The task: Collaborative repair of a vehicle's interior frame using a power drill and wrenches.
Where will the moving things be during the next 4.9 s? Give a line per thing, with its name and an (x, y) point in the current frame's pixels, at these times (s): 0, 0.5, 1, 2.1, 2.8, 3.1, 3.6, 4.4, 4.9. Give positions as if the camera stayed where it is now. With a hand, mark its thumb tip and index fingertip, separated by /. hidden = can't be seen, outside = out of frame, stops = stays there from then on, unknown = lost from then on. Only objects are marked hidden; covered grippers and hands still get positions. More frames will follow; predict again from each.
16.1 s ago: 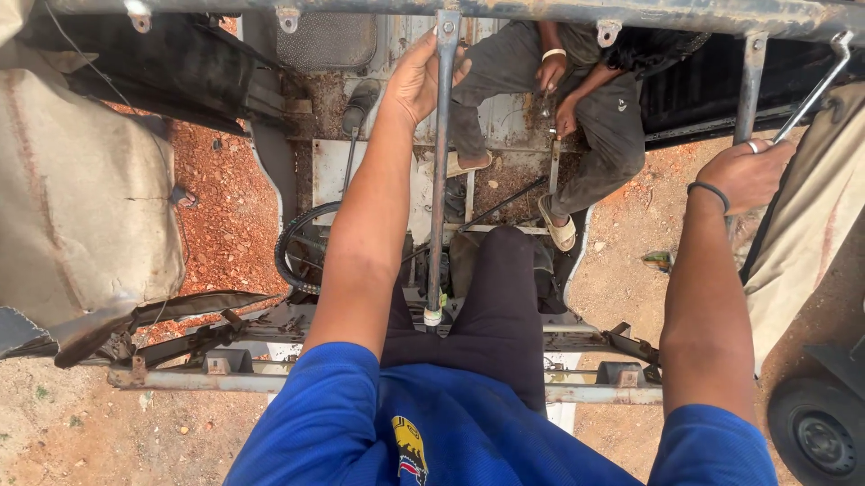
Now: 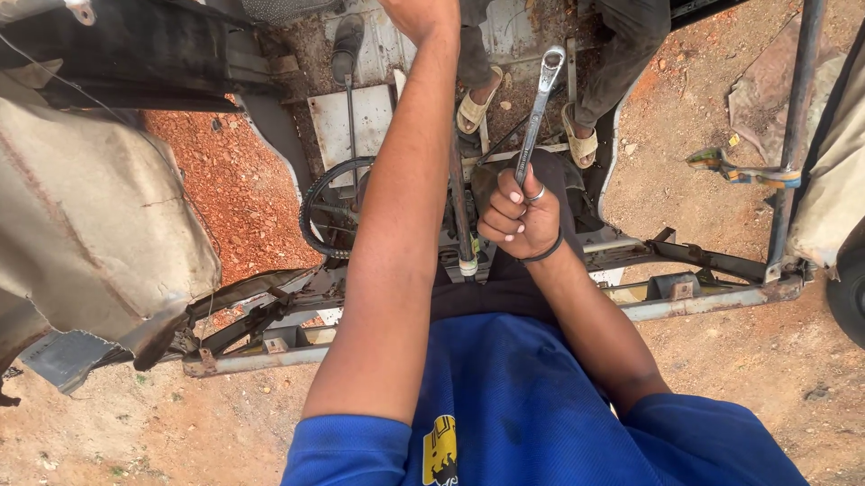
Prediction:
silver ring wrench: (532, 130) (516, 140) (472, 219) (486, 206) (490, 210) (491, 209) (493, 207) (525, 133) outside
right hand: (533, 166)/(522, 201) (526, 172)/(514, 206) (472, 235)/(470, 255) (479, 241)/(471, 254) (473, 244)/(470, 251) (474, 244)/(471, 250) (473, 244)/(470, 250) (528, 161)/(518, 153) (495, 4)/(493, 19)

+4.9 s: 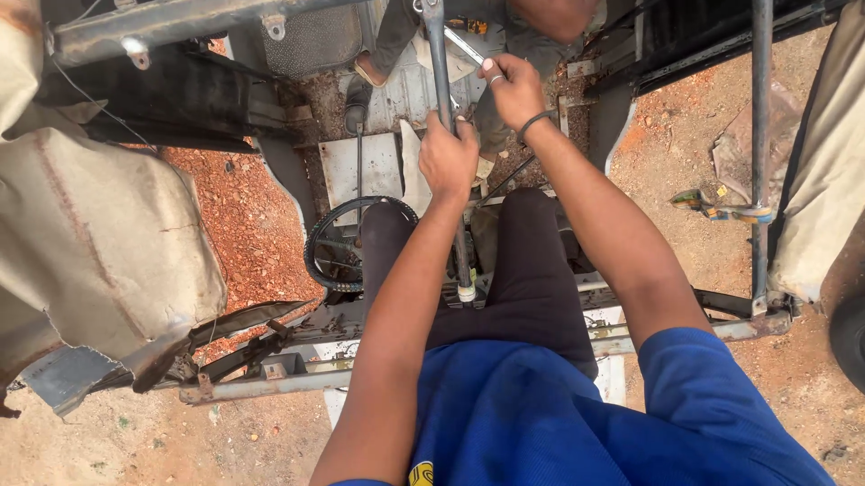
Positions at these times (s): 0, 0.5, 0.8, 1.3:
silver ring wrench: (469, 50) (491, 19) (484, 20) (462, 65)
left hand: (462, 119)/(442, 119) (466, 114)/(444, 113) (464, 112)/(448, 119) (461, 98)/(447, 113)
right hand: (486, 61)/(484, 73) (507, 23)/(512, 39) (497, 27)/(511, 42) (470, 85)/(459, 86)

